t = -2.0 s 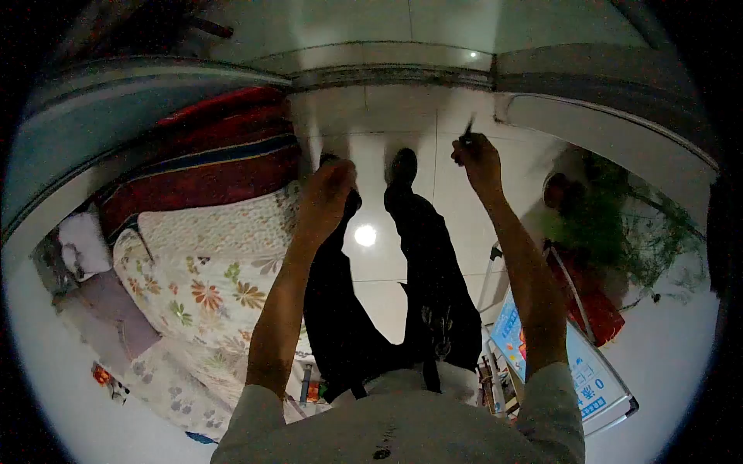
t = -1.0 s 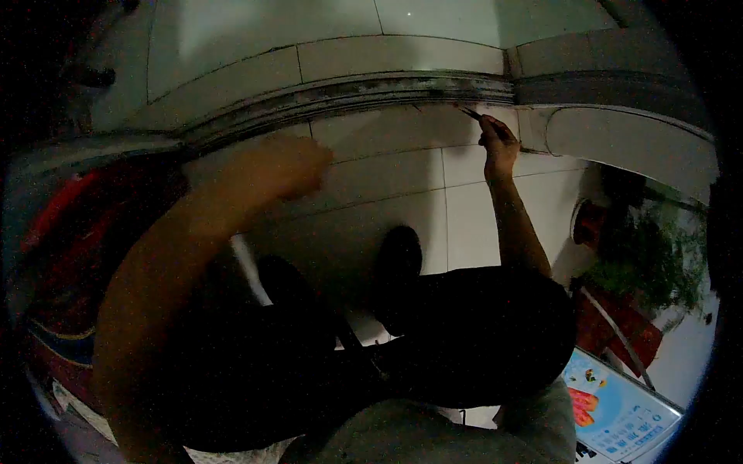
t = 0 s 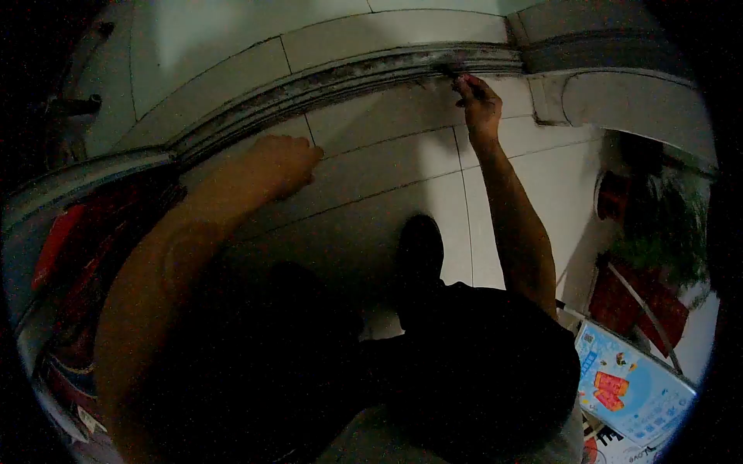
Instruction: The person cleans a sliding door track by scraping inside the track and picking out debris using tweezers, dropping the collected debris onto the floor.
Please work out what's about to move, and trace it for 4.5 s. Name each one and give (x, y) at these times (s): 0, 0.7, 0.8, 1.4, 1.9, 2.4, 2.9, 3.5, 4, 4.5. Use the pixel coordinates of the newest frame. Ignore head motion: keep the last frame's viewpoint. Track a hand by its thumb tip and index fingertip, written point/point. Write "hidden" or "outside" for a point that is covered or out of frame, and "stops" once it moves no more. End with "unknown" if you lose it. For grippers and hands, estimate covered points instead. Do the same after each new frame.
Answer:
black tweezers: (455, 75) (502, 72) (503, 72) (497, 72) (522, 70) (521, 69) (496, 74) (492, 69) (436, 85) (473, 177)
left hand: (300, 179)/(306, 160) (256, 168)/(265, 127) (259, 177)/(266, 142) (267, 172)/(272, 146) (262, 175)/(265, 151) (261, 174)/(266, 149) (274, 167)/(281, 138) (194, 200)/(210, 159) (248, 198)/(255, 150) (411, 165)/(415, 149)
right hand: (463, 81)/(464, 75) (504, 74)/(505, 72) (505, 74)/(504, 72) (497, 72)/(496, 72) (523, 67)/(522, 70) (519, 70)/(520, 70) (500, 80)/(498, 75) (493, 71)/(492, 70) (456, 102)/(445, 93) (501, 196)/(489, 179)

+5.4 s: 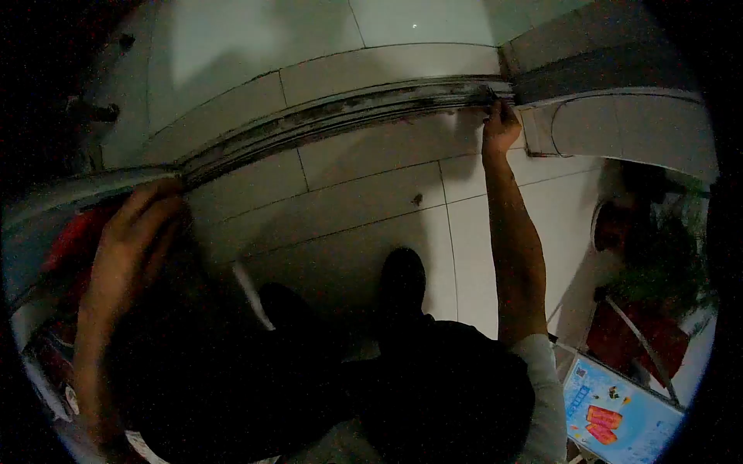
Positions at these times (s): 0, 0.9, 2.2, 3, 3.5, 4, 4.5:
black tweezers: (495, 100) (455, 104) (453, 105) (477, 143) (357, 117) (287, 157) (263, 158)
left hand: (168, 232)/(175, 201) (187, 257)/(196, 227) (205, 255)/(212, 220) (203, 251)/(213, 219) (275, 209)/(289, 194) (316, 268)/(320, 257) (323, 269)/(328, 259)
right hand: (496, 102)/(495, 100) (462, 117)/(461, 113) (453, 106)/(455, 104) (477, 148)/(477, 142) (361, 123)/(360, 114) (299, 166)/(286, 155) (274, 167)/(260, 155)

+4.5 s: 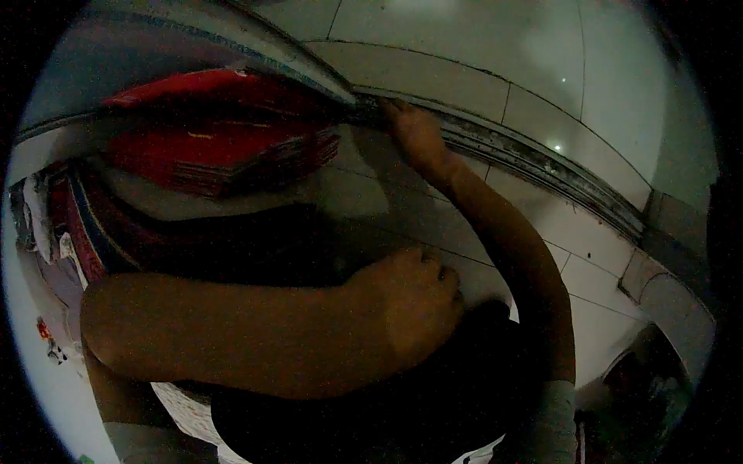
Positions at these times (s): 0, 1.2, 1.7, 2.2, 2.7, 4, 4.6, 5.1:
black tweezers: (383, 104) (473, 143) (454, 140) (513, 161) (531, 164) (521, 156) (552, 171) (563, 169)
left hand: (424, 326)/(433, 307) (347, 319)/(382, 293) (325, 307)/(337, 283) (309, 305)/(341, 274) (300, 292)/(348, 263) (301, 284)/(348, 259) (320, 302)/(359, 268) (313, 304)/(345, 270)
right hand: (392, 123)/(380, 99) (468, 168)/(472, 148) (455, 166)/(456, 146) (510, 178)/(513, 162) (530, 178)/(534, 166) (519, 179)/(522, 162) (555, 187)/(557, 173) (561, 186)/(564, 178)

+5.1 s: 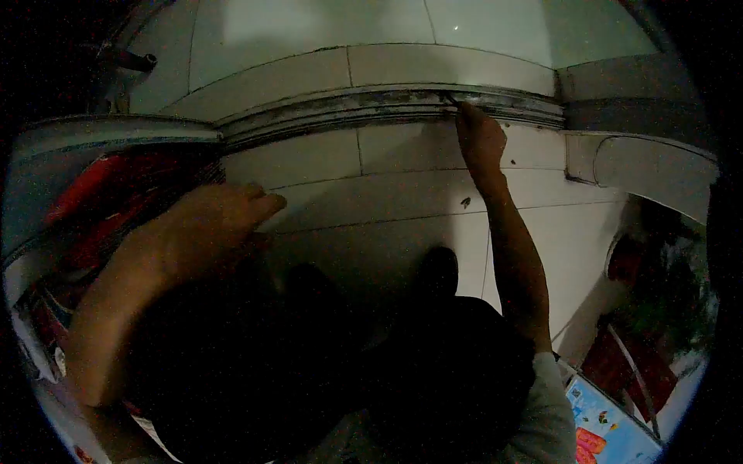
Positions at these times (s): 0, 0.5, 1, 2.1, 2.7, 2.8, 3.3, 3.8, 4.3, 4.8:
black tweezers: (453, 101) (436, 102) (464, 106) (490, 123) (497, 181) (501, 183) (526, 206) (531, 205) (556, 121) (553, 111)
dark clump of debris: hidden hidden hidden hidden (489, 169) (494, 170) (485, 162) (474, 154) (464, 147) (464, 147)
left hand: (253, 236)/(273, 209) (241, 249)/(260, 211) (234, 253)/(251, 218) (217, 258)/(230, 224) (216, 245)/(234, 206) (280, 229)/(300, 186) (508, 195)/(514, 180) (463, 180)/(479, 165) (367, 229)/(391, 206) (331, 266)/(349, 245)
right hand: (455, 114)/(458, 108) (439, 115)/(441, 103) (467, 117)/(472, 109) (495, 134)/(496, 127) (505, 195)/(507, 185) (510, 198)/(511, 187) (536, 221)/(532, 215) (541, 220)/(535, 215) (559, 130)/(558, 123) (553, 115)/(551, 111)

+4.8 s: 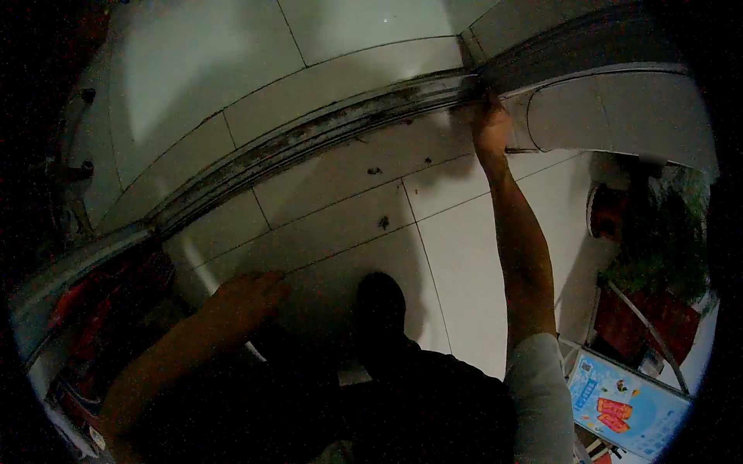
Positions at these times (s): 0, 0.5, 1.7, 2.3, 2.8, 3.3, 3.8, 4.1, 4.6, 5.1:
black tweezers: (483, 94) (486, 95) (486, 93) (455, 173) (477, 104) (489, 83) (482, 79) (477, 81) (473, 82) (467, 144)
left hand: (271, 309)/(285, 287) (270, 310)/(282, 290) (238, 323)/(251, 304) (243, 316)/(264, 291) (206, 310)/(226, 284) (210, 309)/(229, 282) (209, 307)/(223, 282) (206, 307)/(223, 280) (207, 307)/(225, 280) (276, 169)/(300, 132)
right hand: (483, 98)/(482, 94) (479, 101)/(480, 102) (483, 98)/(483, 95) (470, 181)/(466, 171) (480, 112)/(480, 107) (483, 85)/(481, 86) (483, 84)/(480, 82) (477, 89)/(476, 90) (478, 88)/(478, 86) (474, 154)/(468, 144)

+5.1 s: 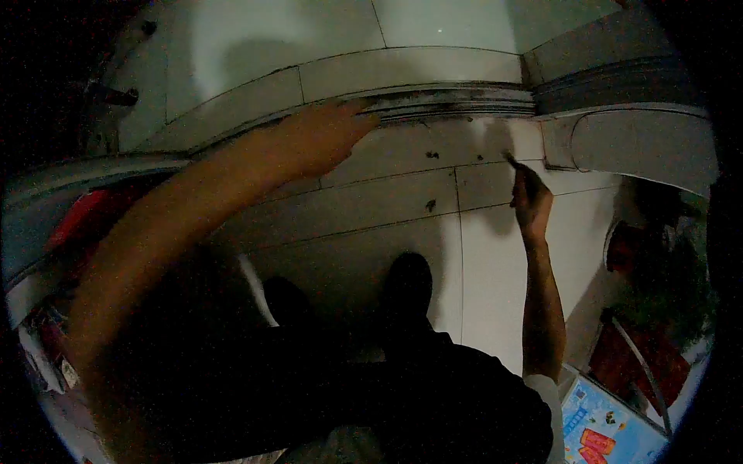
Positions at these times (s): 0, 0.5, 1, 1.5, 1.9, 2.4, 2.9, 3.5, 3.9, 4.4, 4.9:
black tweezers: (513, 162) (482, 125) (435, 112) (397, 106) (399, 112) (445, 113) (456, 115) (466, 108) (455, 104) (462, 102) (475, 140)
left hand: (342, 149)/(370, 120) (329, 135)/(326, 100) (331, 131)/(333, 109) (335, 124)/(335, 104) (330, 124)/(334, 107) (327, 127)/(334, 106) (321, 131)/(322, 114) (320, 131)/(320, 114) (326, 125)/(326, 109) (322, 132)/(325, 108) (329, 134)/(330, 108)
right hand: (518, 173)/(513, 163) (487, 136)/(484, 129) (437, 120)/(439, 113) (401, 115)/(401, 108) (407, 120)/(406, 110) (445, 119)/(443, 109) (451, 126)/(450, 114) (465, 113)/(468, 106) (455, 111)/(455, 107) (463, 108)/(463, 103) (483, 149)/(481, 146)

